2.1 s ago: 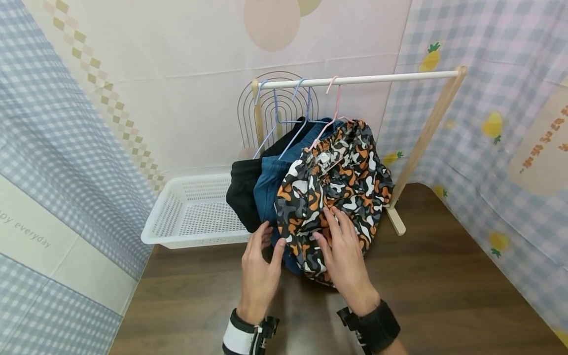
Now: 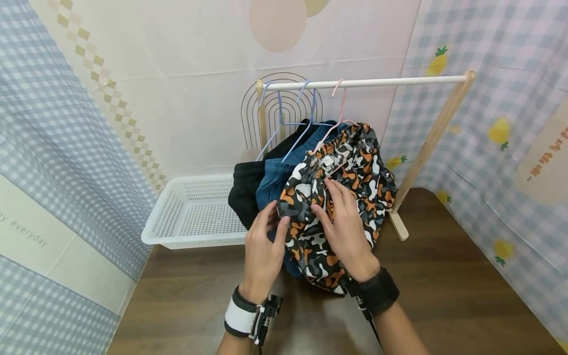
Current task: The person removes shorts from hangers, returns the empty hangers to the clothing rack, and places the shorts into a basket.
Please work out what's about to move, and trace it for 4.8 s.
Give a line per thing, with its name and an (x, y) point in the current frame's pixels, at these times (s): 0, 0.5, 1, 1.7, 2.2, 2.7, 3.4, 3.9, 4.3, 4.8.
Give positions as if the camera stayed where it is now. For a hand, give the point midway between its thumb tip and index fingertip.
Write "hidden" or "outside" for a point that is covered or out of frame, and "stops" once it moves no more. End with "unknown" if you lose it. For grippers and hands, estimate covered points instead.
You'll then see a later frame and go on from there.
pink hanger: (337, 133) (337, 133) (337, 133) (337, 133) (337, 133) (338, 129) (342, 121) (344, 122) (344, 126) (344, 130)
left hand: (285, 209) (287, 202) (286, 202) (286, 202) (286, 202) (286, 197) (291, 183) (294, 180) (294, 182) (291, 187)
right hand: (321, 193) (316, 182) (314, 174) (312, 163) (311, 158) (312, 153) (316, 142) (320, 141) (319, 144) (317, 150)

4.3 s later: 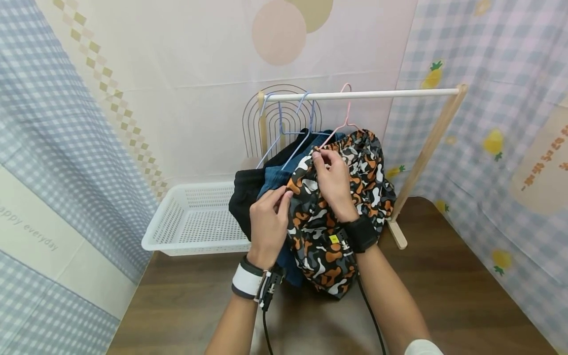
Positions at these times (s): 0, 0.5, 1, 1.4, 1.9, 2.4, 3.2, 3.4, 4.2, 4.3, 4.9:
orange camouflage shorts: (338, 209) (337, 212) (336, 214) (335, 216) (332, 221) (329, 224) (327, 228) (326, 230) (324, 233) stops
pink hanger: (342, 135) (341, 139) (339, 143) (336, 147) (335, 155) (331, 162) (328, 167) (328, 170) (331, 178) (333, 179) (334, 185)
left hand: (293, 189) (290, 194) (287, 202) (287, 208) (281, 214) (277, 215) (277, 215) (278, 216) (272, 216) stops
right hand: (317, 152) (316, 158) (313, 165) (311, 169) (305, 180) (298, 187) (292, 197) (290, 201) (285, 208) (285, 210) (281, 215)

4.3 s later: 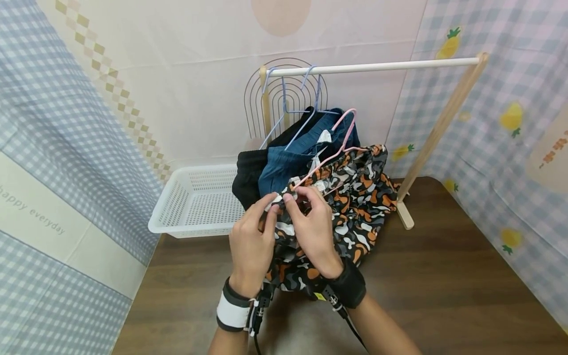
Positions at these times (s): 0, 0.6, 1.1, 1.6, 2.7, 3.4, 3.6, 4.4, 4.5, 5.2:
orange camouflage shorts: (331, 218) (330, 219) (329, 224) (324, 228) (319, 236) (320, 241) (319, 243) (321, 247) stops
pink hanger: (340, 162) (341, 168) (344, 178) (341, 185) (339, 196) (338, 203) (335, 206) (336, 215) (336, 215) (340, 218)
left hand: (278, 201) (277, 204) (268, 205) (265, 209) (260, 213) (257, 214) (257, 214) (259, 218) stops
right hand: (290, 194) (286, 200) (280, 204) (294, 202) (348, 192) (344, 190) (339, 194) (339, 198) (338, 199) (342, 201)

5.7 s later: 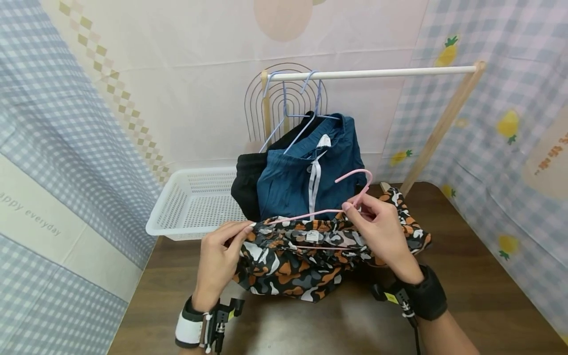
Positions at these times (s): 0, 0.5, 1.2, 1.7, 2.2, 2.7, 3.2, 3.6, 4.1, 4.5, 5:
orange camouflage shorts: (318, 254) (314, 254) (307, 253) (305, 254) (304, 255) (305, 256) (311, 258) (314, 259) (317, 258) (319, 257) (323, 259)
pink hanger: (343, 224) (342, 223) (350, 217) (351, 217) (352, 218) (351, 219) (339, 219) (334, 221) (334, 222) (329, 220) (324, 218)
left hand: (254, 225) (246, 225) (230, 226) (228, 227) (231, 230) (238, 235) (244, 235) (247, 239) (249, 244) (257, 245) (264, 248)
right hand: (346, 208) (347, 206) (364, 199) (371, 199) (372, 200) (370, 199) (359, 198) (353, 200) (353, 200) (350, 200) (346, 196)

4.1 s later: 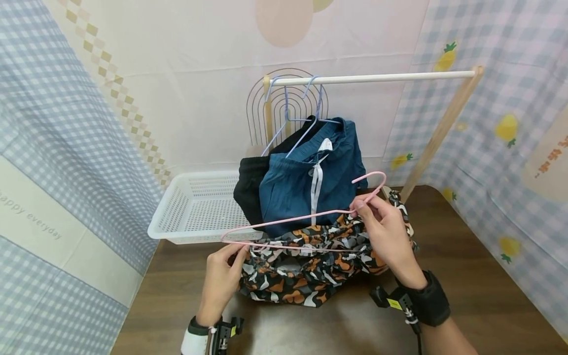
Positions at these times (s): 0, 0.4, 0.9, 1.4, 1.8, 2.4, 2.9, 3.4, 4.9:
orange camouflage shorts: (319, 261) (321, 261) (325, 262) (327, 263) (327, 263) (322, 266) (321, 271) (321, 277) (332, 283)
pink hanger: (336, 225) (331, 223) (327, 222) (323, 220) (321, 218) (317, 216) (311, 215) (308, 216) (328, 216)
left hand: (251, 247) (259, 248) (266, 252) (271, 260) (276, 269) (283, 286) (288, 299) (288, 312) (303, 302)
right hand: (355, 203) (352, 203) (348, 199) (343, 197) (343, 195) (340, 193) (335, 191) (333, 190) (367, 199)

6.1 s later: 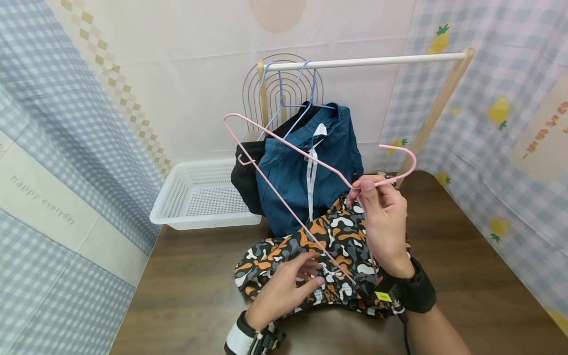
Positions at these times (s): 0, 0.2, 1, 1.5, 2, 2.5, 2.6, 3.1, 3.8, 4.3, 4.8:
pink hanger: (325, 199) (328, 201) (355, 196) (357, 195) (355, 190) (353, 178) (352, 175) (349, 161) (343, 144) (336, 131) (329, 123)
left hand: (325, 266) (330, 264) (346, 260) (348, 261) (342, 260) (338, 251) (337, 250) (336, 240) (326, 223) (312, 202) (298, 185)
right hand: (359, 182) (361, 184) (376, 188) (372, 187) (370, 180) (363, 173) (361, 171) (357, 155) (344, 139) (332, 126) (328, 117)

